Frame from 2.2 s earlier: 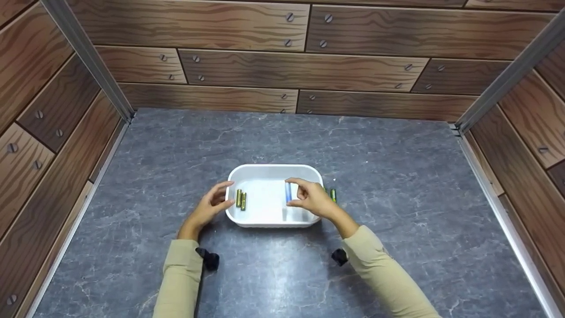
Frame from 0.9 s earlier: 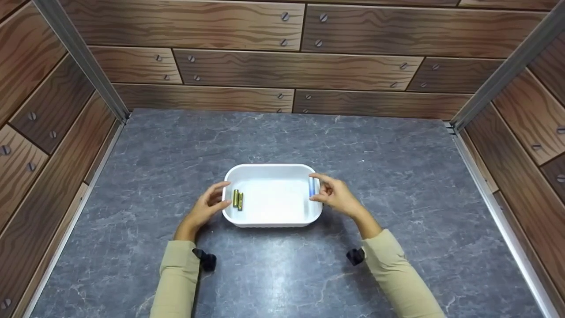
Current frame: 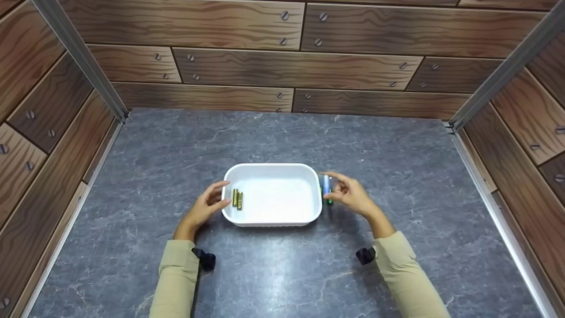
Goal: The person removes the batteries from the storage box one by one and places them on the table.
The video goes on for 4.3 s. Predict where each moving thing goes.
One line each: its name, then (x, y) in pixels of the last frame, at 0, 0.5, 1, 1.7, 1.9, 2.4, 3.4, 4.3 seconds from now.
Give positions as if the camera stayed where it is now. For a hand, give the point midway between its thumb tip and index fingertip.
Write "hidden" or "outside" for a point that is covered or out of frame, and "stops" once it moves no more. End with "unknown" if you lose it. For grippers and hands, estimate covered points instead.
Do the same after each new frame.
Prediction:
blue battery: (327, 185) (334, 186) (339, 190) (340, 194) stops
right hand: (330, 189) (338, 190) (345, 194) (345, 197) (344, 198) (344, 199) (343, 194) (326, 194)

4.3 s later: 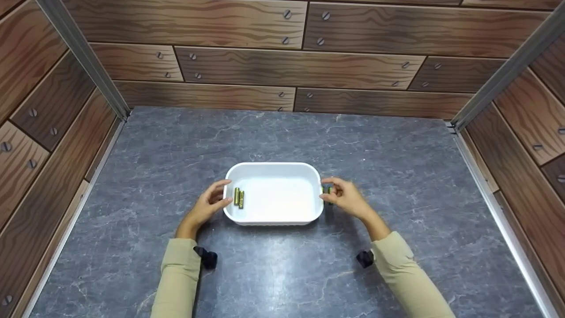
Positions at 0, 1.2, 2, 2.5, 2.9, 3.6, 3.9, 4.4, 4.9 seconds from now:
right hand: (328, 193) (305, 199) (286, 204) (275, 207) (268, 205) (255, 203) stops

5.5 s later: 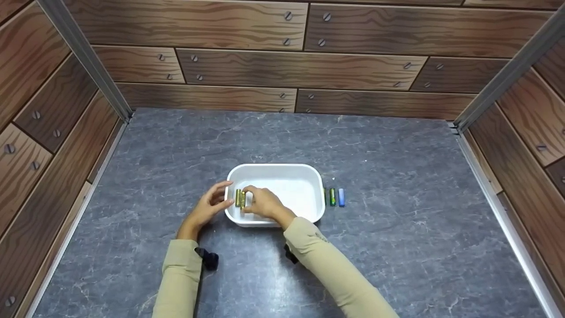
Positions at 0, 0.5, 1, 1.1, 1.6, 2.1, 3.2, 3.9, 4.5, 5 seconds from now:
gold and black battery: (243, 200) (249, 199) (252, 198) (253, 198) (259, 199) (270, 199) (293, 192) (306, 191) (318, 190) (327, 191)
right hand: (252, 204) (257, 203) (261, 202) (262, 202) (267, 203) (276, 203) (299, 197) (312, 196) (324, 196) (333, 195)

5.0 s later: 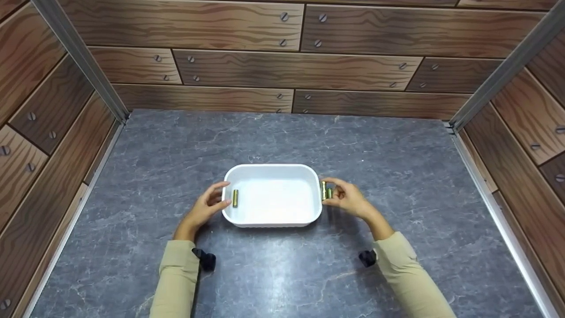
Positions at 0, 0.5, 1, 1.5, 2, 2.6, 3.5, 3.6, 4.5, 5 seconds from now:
gold and black battery: (324, 191) (333, 192) (340, 194) (344, 196) (347, 197) stops
right hand: (330, 195) (339, 197) (345, 199) (350, 200) (354, 201) (355, 201) (349, 192) (346, 191) (321, 195) (308, 196)

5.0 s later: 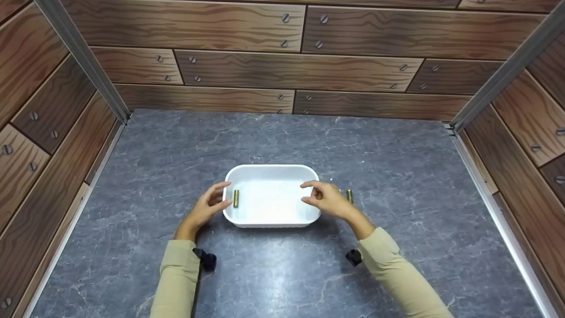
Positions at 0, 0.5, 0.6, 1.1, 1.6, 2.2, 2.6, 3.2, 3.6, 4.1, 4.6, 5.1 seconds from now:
right hand: (308, 197) (297, 199) (294, 199) (286, 201) (275, 202) (266, 203) (259, 202) (250, 200) (247, 201) stops

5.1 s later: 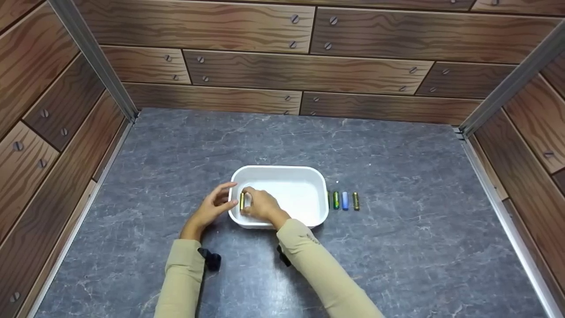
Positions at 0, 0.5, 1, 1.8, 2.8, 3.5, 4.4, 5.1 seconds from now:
gold battery: (242, 201) (242, 200) (242, 200) (255, 199) (275, 198) (290, 196) (312, 194) (329, 193)
right hand: (252, 205) (251, 205) (252, 204) (263, 202) (282, 202) (297, 199) (320, 198) (335, 198)

